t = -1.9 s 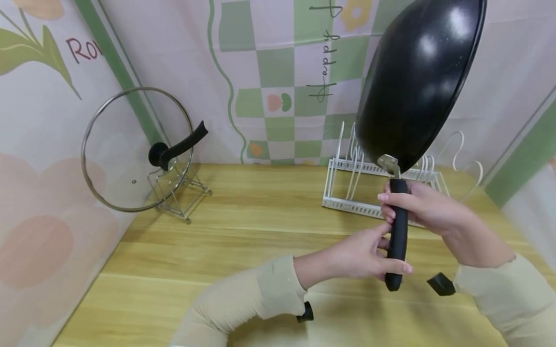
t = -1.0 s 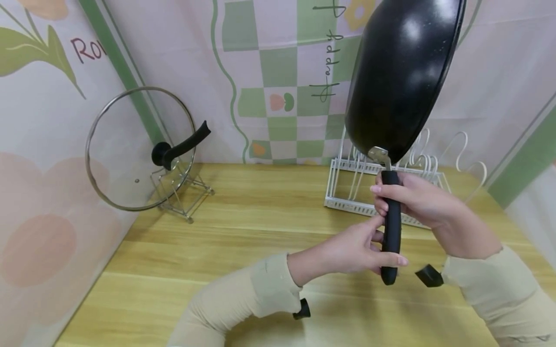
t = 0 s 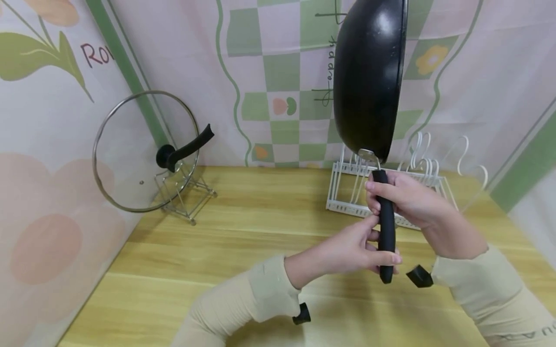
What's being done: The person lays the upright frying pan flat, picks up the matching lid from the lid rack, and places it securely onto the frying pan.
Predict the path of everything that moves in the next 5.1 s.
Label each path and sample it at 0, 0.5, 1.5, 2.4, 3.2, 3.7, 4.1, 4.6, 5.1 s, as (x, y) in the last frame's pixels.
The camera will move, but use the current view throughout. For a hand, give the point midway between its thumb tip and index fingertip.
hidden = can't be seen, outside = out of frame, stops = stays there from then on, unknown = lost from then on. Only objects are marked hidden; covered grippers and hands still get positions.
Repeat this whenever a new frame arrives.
black frying pan: (371, 75) (354, 77) (342, 79) (327, 86) (303, 99) (298, 106) (289, 112) (283, 119) (283, 127)
left hand: (409, 232) (409, 234) (405, 247) (397, 257) (392, 257) (394, 259) (393, 259) stops
right hand: (380, 191) (378, 190) (367, 190) (357, 195) (343, 199) (341, 199) (336, 202) (333, 206) (333, 208)

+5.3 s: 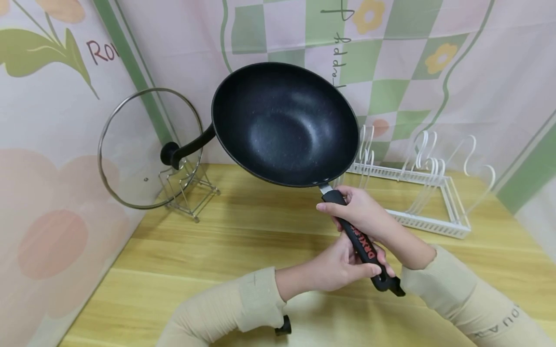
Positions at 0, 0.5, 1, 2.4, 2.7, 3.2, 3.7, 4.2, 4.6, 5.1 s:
black frying pan: (286, 129) (285, 137) (283, 145) (278, 160) (279, 164) (279, 167) (278, 172) (278, 175) (280, 172) (282, 166)
left hand: (393, 258) (390, 264) (387, 266) (377, 270) (377, 272) (376, 272) (373, 273) (370, 272) (370, 267) (366, 270)
right hand: (337, 209) (335, 212) (332, 216) (326, 225) (326, 226) (325, 226) (324, 229) (322, 230) (322, 226) (326, 226)

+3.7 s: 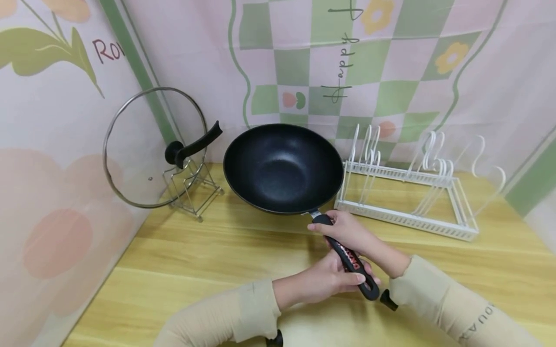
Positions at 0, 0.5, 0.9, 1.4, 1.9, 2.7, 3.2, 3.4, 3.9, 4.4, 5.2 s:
left hand: (379, 275) (376, 275) (376, 270) (371, 272) (367, 275) stops

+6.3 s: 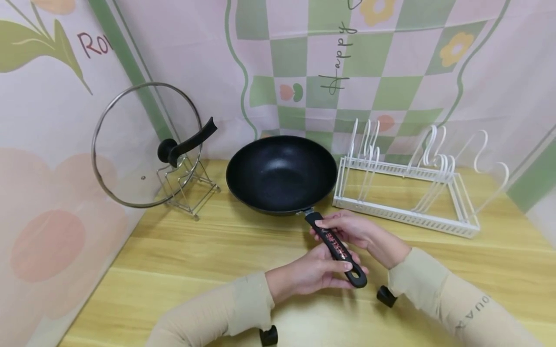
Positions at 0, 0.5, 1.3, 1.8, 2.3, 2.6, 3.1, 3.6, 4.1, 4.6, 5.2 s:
left hand: (367, 263) (368, 259) (382, 250) (382, 243) (375, 244) (364, 242) (350, 241) (327, 227) (296, 208) (257, 189) (220, 169)
right hand: (326, 228) (326, 227) (333, 223) (337, 220) (337, 219) (339, 218) (343, 214) (350, 213) (334, 222) (291, 242) (259, 243)

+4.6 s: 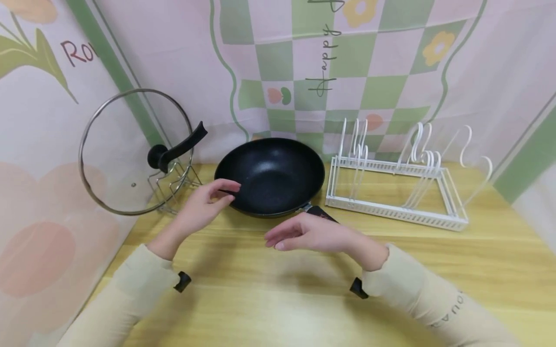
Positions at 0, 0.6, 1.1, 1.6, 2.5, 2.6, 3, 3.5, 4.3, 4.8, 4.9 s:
left hand: (248, 192) (211, 173) (204, 175) (198, 177) (193, 182) (193, 184) (193, 181) (194, 180) stops
right hand: (283, 243) (251, 245) (235, 240) (225, 228) (212, 221) (209, 220) (204, 217) (194, 214) unknown

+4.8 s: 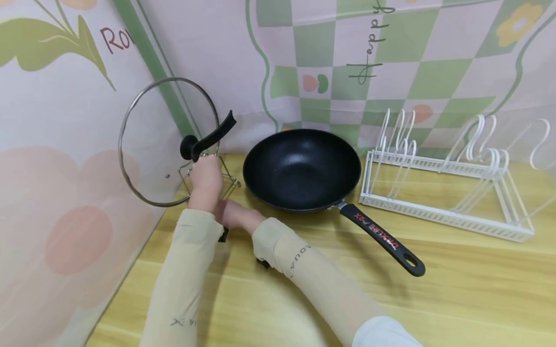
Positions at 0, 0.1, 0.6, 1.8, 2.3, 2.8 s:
glass lid with black handle: (169, 142) (170, 143) (170, 146) (169, 153) (170, 155) (169, 158)
metal wire lid rack: (210, 184) (211, 184) (211, 187) (212, 193) stops
left hand: (225, 169) (226, 169) (230, 168) (230, 177) (230, 179) (233, 182)

